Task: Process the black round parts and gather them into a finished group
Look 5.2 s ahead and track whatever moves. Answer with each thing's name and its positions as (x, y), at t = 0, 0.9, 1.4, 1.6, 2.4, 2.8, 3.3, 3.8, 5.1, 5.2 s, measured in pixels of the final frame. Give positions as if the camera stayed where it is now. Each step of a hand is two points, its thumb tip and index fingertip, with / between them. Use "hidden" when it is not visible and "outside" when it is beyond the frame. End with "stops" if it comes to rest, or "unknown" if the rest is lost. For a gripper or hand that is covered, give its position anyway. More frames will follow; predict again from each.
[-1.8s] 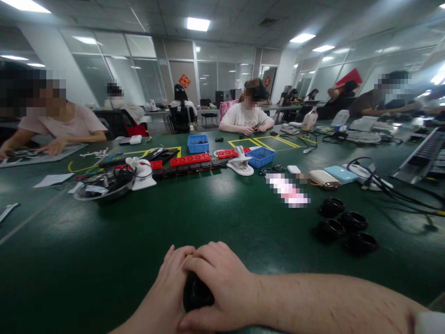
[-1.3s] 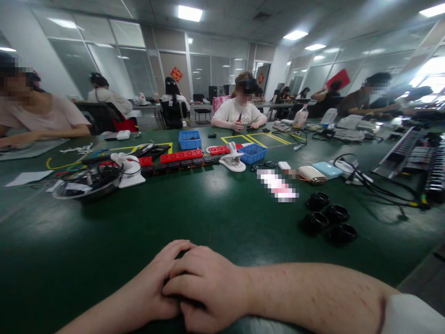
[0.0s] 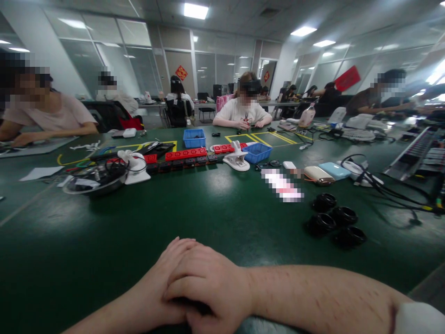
black threaded round fitting: hidden hidden (189, 302) (188, 295) (186, 293) (184, 291) (187, 292) (189, 293) (187, 299) (186, 297)
black ring nut: hidden hidden (191, 298) (190, 291) (188, 289) (188, 288) (189, 287) (191, 287) (189, 294) (188, 294)
left hand: (187, 300)/(202, 253) (179, 309)/(202, 255) (190, 304)/(198, 255) (187, 297)/(201, 257) (186, 300)/(202, 251) (194, 297)/(200, 261) (178, 298)/(209, 256) (196, 320)/(201, 248) (194, 295)/(201, 254) (194, 295)/(203, 259)
right hand: (186, 319)/(166, 300) (184, 323)/(163, 318) (168, 331)/(177, 280) (171, 318)/(178, 279) (179, 323)/(165, 305) (170, 321)/(169, 279) (188, 307)/(166, 299) (172, 321)/(172, 275) (169, 326)/(174, 281) (171, 320)/(175, 283)

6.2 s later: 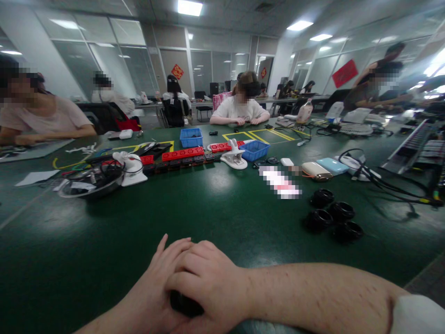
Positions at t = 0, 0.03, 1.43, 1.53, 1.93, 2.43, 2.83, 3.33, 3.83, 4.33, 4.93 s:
black threaded round fitting: (184, 306) (183, 306) hidden hidden hidden (183, 302) (182, 300) (182, 298) (182, 296) (184, 279) (186, 263)
black ring nut: (186, 302) (186, 302) hidden hidden hidden (185, 297) (185, 296) (185, 294) (185, 292) (187, 275) (190, 257)
left hand: (191, 304)/(202, 257) (192, 302)/(202, 257) (188, 295)/(196, 267) (187, 295)/(197, 271) (186, 297)/(199, 248) (188, 307)/(199, 251) (186, 296)/(201, 258) (176, 305)/(198, 255) (191, 297)/(199, 261) (174, 301)/(198, 251) (184, 274)/(193, 252)
right hand: outside/(171, 290) outside/(172, 290) (168, 313)/(167, 286) (170, 310)/(166, 291) (178, 318)/(160, 310) (166, 331)/(165, 284) (171, 310)/(164, 289) (175, 324)/(153, 305) (165, 321)/(170, 280) (177, 324)/(161, 311) (178, 281)/(177, 242)

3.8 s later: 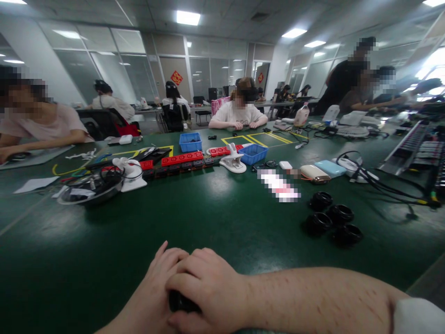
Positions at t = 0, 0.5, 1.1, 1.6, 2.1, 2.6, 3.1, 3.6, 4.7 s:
black threaded round fitting: (181, 304) (183, 288) (184, 270) (180, 269) (178, 250) (177, 248) (176, 249) (181, 253) (154, 236)
black ring nut: (184, 301) (187, 283) (190, 263) (190, 251) (203, 224) (201, 231) (203, 229) (201, 236) hidden
left hand: (191, 305)/(199, 267) (174, 310)/(197, 257) (184, 281)/(193, 258) (187, 275)/(192, 256) (180, 257)/(179, 244) (181, 256)/(179, 234) (181, 256)/(180, 237) (186, 261)/(183, 244) (162, 240)/(151, 230)
right hand: (164, 331)/(170, 288) outside/(160, 320) (178, 289)/(176, 249) (189, 261)/(175, 237) (191, 232)/(196, 219) (193, 234)/(201, 229) (201, 235)/(196, 226) (193, 239)/(194, 236) unknown

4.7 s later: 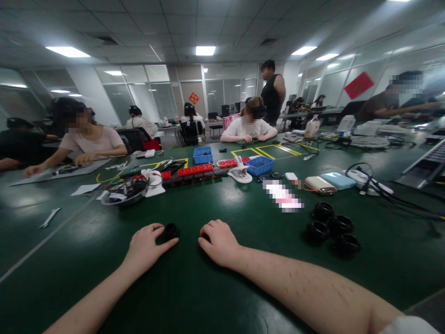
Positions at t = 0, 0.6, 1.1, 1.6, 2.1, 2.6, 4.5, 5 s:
black threaded round fitting: (170, 232) (129, 223) (115, 224) (101, 226) (101, 223) (101, 223) hidden hidden
black ring nut: hidden (205, 239) (206, 239) (205, 239) (212, 238) hidden hidden (95, 220)
left hand: (176, 237)/(168, 229) (137, 222)/(122, 223) unknown

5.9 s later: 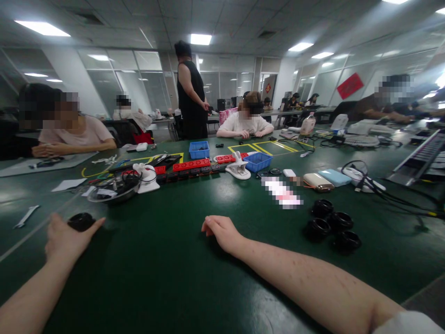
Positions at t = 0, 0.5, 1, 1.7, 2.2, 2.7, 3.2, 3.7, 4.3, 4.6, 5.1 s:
black round fitting with ring nut: (322, 209) (322, 209) (322, 209) (322, 209) (315, 207) (263, 223) (199, 214) (191, 219) (195, 294) (189, 311) (193, 307)
right hand: (200, 223)/(199, 220) (198, 228)/(197, 223) (197, 233)/(196, 229) (302, 173)/(302, 171) (305, 198)/(305, 195) (260, 226)/(261, 220) (198, 216)/(201, 210) (185, 223)/(187, 214) (177, 332)/(188, 286) outside/(174, 326) (176, 325)/(175, 299)

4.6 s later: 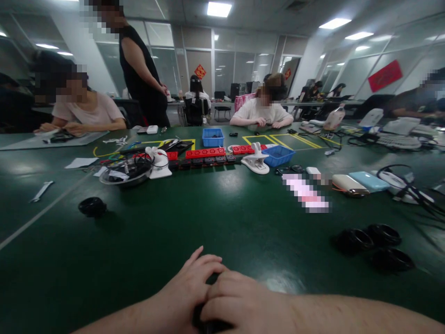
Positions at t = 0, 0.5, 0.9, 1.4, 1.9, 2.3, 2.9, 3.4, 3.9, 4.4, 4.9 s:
black round fitting with ring nut: (209, 317) (215, 317) (210, 308) (208, 314) (218, 318) (217, 317) (216, 317) (213, 315) (217, 291) (217, 305) (220, 313)
left hand: outside/(237, 304) outside/(233, 279) (217, 333)/(232, 284) (218, 321)/(237, 283) (209, 333)/(236, 276) (211, 331)/(238, 272) (212, 332)/(238, 288) outside/(233, 290) (214, 303)/(222, 261) (221, 324)/(226, 288) outside/(227, 280)
right hand: outside outside/(199, 310) outside/(199, 332) outside outside/(202, 310) outside/(202, 310) outside/(209, 316) outside/(208, 325) (212, 324)/(201, 282) outside/(203, 306) outside/(200, 307)

